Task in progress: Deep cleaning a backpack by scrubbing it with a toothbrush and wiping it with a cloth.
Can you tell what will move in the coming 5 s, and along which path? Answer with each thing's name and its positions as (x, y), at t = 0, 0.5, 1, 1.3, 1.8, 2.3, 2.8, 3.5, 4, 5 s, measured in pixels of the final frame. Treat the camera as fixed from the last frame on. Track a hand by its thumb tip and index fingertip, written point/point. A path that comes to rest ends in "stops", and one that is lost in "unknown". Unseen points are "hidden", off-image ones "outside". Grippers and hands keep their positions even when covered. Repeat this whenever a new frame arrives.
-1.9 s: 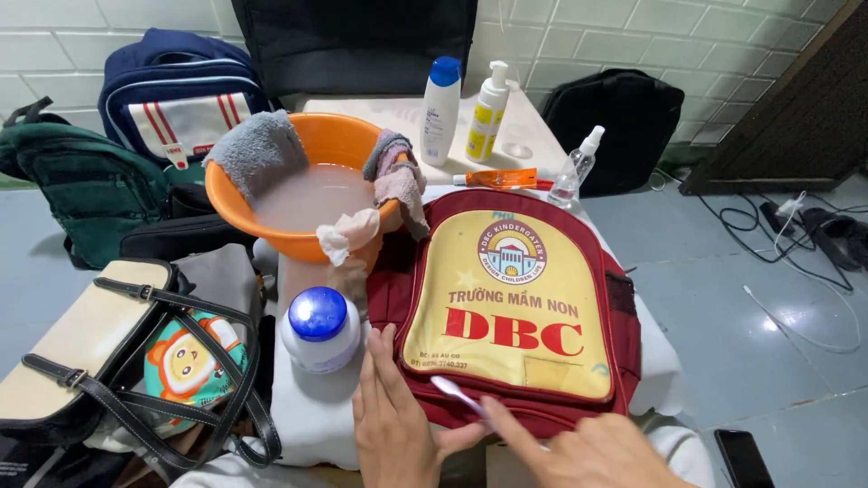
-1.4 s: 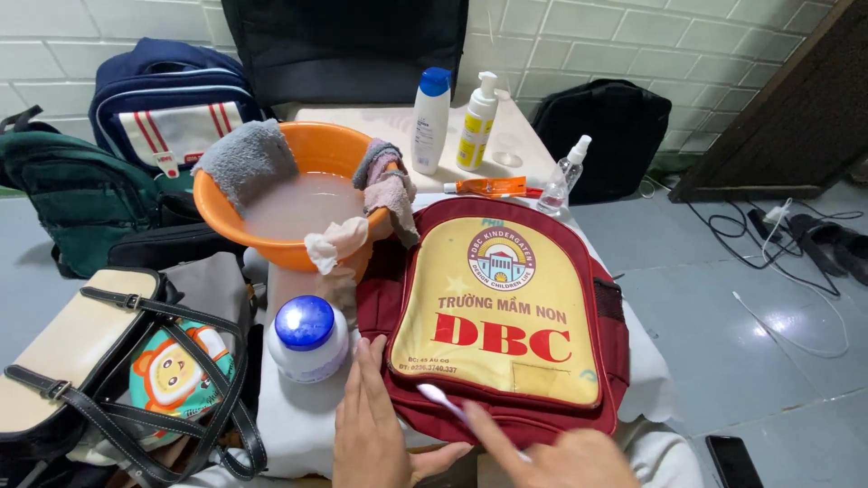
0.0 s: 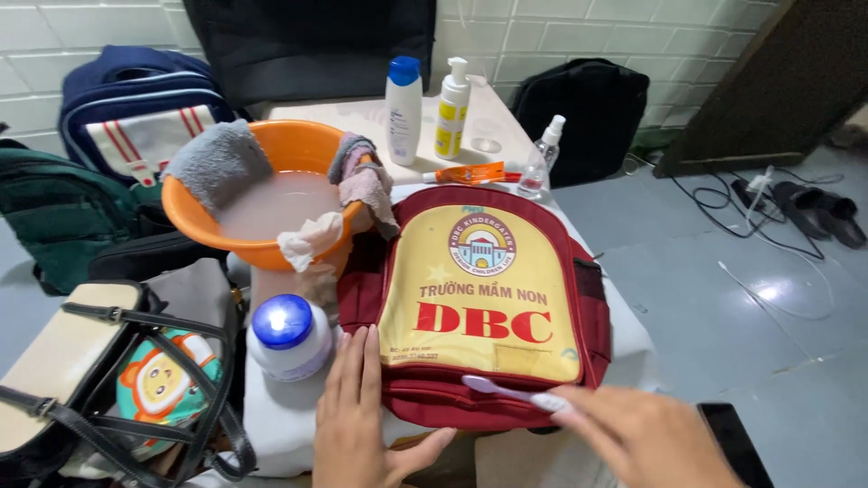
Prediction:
purple and white toothbrush: (526, 396) (476, 368) (485, 356) (575, 384) (549, 384) (497, 375) (535, 395) (604, 403) (592, 416) (585, 291)
left hand: (449, 429)/(369, 337) (416, 353)/(402, 352) (412, 346)/(394, 349) (413, 349)/(396, 352) (409, 355)/(392, 359) (406, 356)/(393, 359) (408, 359)/(395, 363) (570, 384)/(543, 361) (552, 383)/(534, 361) (538, 358)/(524, 375)
right hand: (567, 420)/(560, 399) (491, 374)/(517, 365) (516, 370)/(502, 356) (601, 390)/(638, 417) (571, 392)/(617, 413) (515, 389)/(550, 395) (579, 421)/(587, 418) (628, 430)/(623, 473) (608, 444)/(606, 467) (600, 308)/(618, 343)

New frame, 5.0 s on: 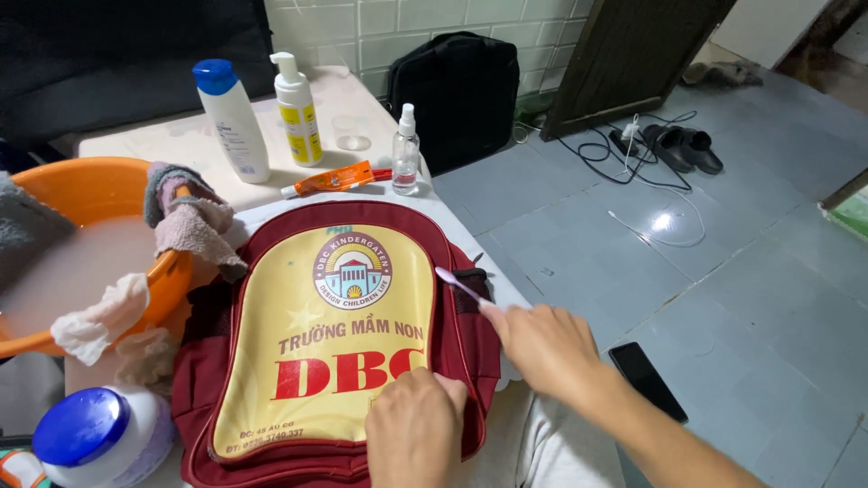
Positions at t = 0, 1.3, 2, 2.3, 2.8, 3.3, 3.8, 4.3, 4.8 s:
purple and white toothbrush: (476, 296) (471, 311) (501, 400) (523, 385) (518, 408) (532, 428) (505, 342) (506, 355) (525, 380)
red and yellow DBC backpack: (345, 344) (345, 344) (345, 344) (345, 344) (345, 344) (345, 344) (345, 344) (345, 344) (351, 327)
left hand: (440, 382)/(428, 404) (439, 373)/(431, 394) (438, 382)/(426, 399) (439, 380)/(432, 404) (444, 379)/(437, 407) (454, 371)/(442, 399) outside/(366, 384) (429, 455)/(374, 375) (452, 381)/(380, 344)
right hand: (492, 312)/(519, 343) (487, 323)/(525, 364) (529, 416)/(542, 445) (545, 416)/(533, 428) (528, 436)/(535, 445) (557, 464)/outside (521, 369)/(545, 415) (519, 384)/(548, 439) (538, 422)/(523, 355)

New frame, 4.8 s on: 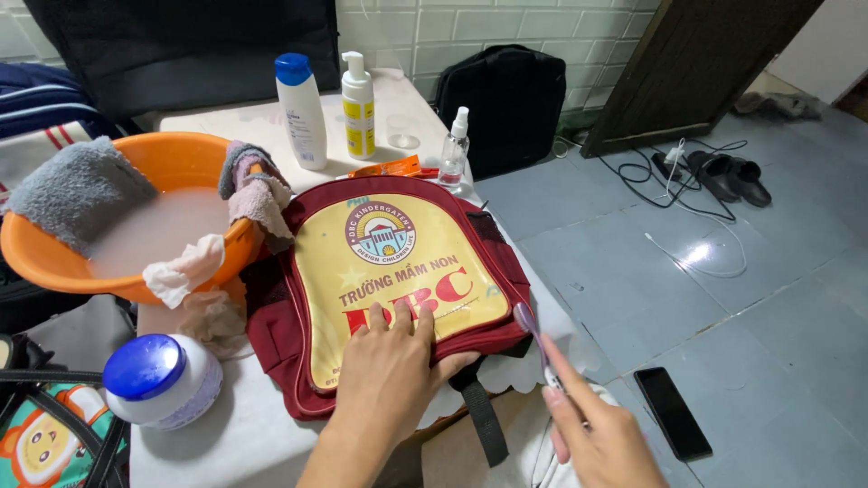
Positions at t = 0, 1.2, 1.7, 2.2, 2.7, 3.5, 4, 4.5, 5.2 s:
purple and white toothbrush: (545, 361) (498, 377) (447, 285) (394, 331) (422, 238) (396, 215) (335, 296) (399, 229) (411, 239)
left hand: (478, 353)/(414, 314) (408, 402)/(352, 328) (408, 399)/(354, 326) (405, 400)/(347, 321) (410, 394)/(308, 310) (415, 395)/(312, 314) (414, 401)/(316, 317) (416, 399)/(313, 317) (408, 398)/(312, 316)
right hand: (555, 398)/(546, 338) (523, 416)/(506, 360) (455, 308)/(448, 272) (428, 359)/(408, 335) (446, 278)/(428, 230) (424, 244)/(407, 206) (375, 338)/(352, 290) (422, 262)/(411, 224) (450, 275)/(435, 247)

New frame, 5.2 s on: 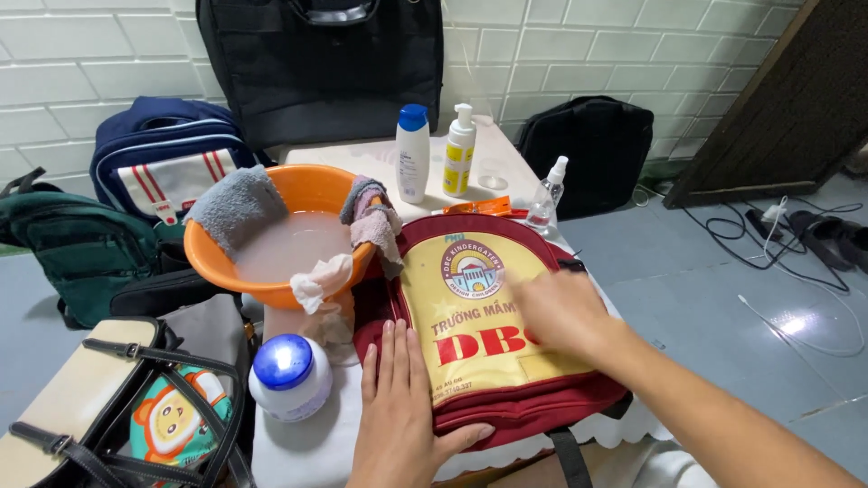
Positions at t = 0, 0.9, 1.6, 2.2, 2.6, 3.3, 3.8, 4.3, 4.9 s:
purple and white toothbrush: (505, 277) (551, 334) (548, 332) (495, 336) (570, 314) (547, 288) (471, 329) (479, 286) (449, 327)
left hand: (489, 429)/(412, 337) (494, 429)/(407, 335) (493, 428)/(408, 334) (492, 427)/(407, 331) (492, 428)/(408, 335) (493, 424)/(410, 331) (489, 427)/(407, 333) (488, 429)/(411, 335) (491, 426)/(429, 348)
right hand: (540, 315)/(526, 287) (582, 372)/(570, 338) (567, 372)/(562, 340) (524, 362)/(508, 344) (589, 339)/(585, 317) (578, 331)/(554, 285) (510, 374)/(469, 330) (496, 323)/(482, 276) (477, 364)/(465, 329)

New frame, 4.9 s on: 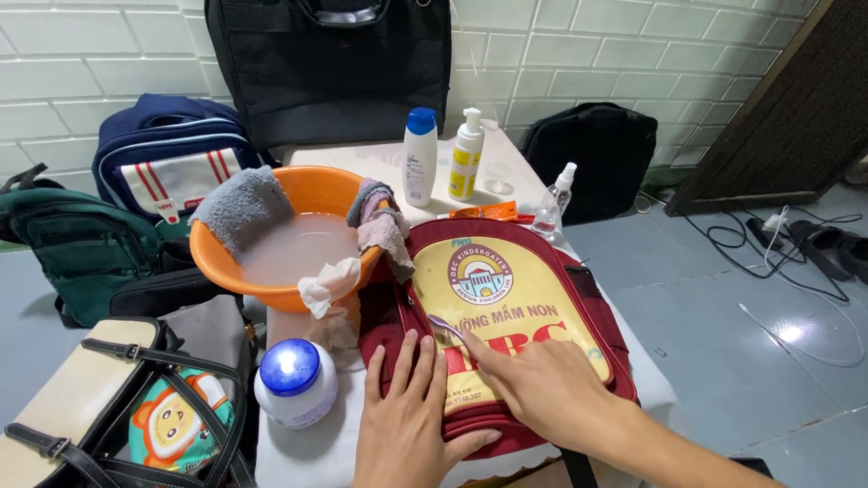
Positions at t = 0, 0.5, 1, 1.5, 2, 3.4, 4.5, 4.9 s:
purple and white toothbrush: (457, 333) (431, 316) (430, 340) (413, 377) (410, 332) (446, 331) (475, 438) (578, 470)
left hand: (498, 434)/(435, 354) (499, 430)/(436, 361) (468, 445)/(439, 406) (461, 443)/(434, 404) (467, 446)/(444, 404) (469, 455)/(447, 394) (462, 469)/(425, 395) (467, 451)/(457, 410)
right hand: (485, 371)/(473, 336) (471, 358)/(448, 312) (463, 378)/(445, 349) (459, 424)/(427, 375) (449, 382)/(413, 320) (489, 371)/(467, 323) (534, 485)/(494, 422) outside

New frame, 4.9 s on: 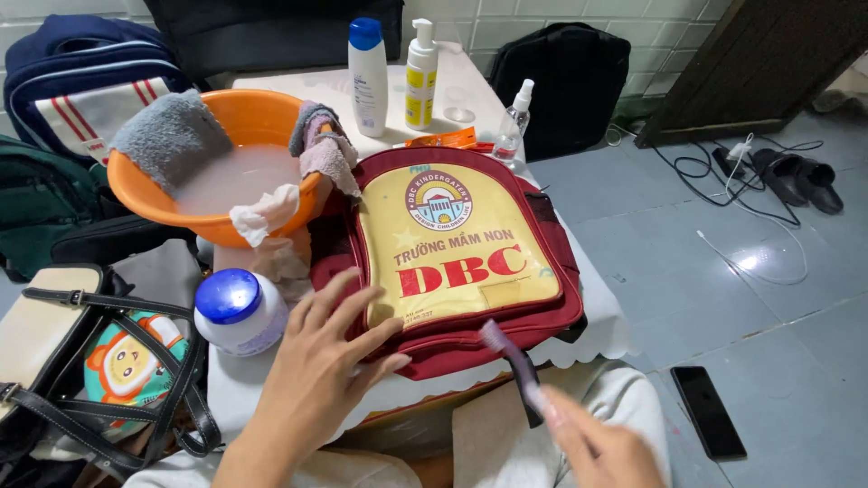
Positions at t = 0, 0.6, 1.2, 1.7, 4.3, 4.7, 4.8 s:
purple and white toothbrush: (523, 374) (470, 376) (646, 313) (598, 280) hidden hidden hidden
pink and purple cloth: (325, 148) (325, 148) (325, 148) (325, 148) (231, 125) (237, 123) (238, 128)
left hand: (406, 360)/(398, 324) (399, 331)/(395, 325) (414, 345)/(394, 317) (456, 337)/(440, 305) unknown
right hand: (559, 426)/(547, 397) (495, 431)/(484, 420) (657, 365)/(646, 360) (588, 285)/(593, 267) (197, 114)/(205, 117) (196, 116)/(208, 123) (198, 112)/(214, 132)

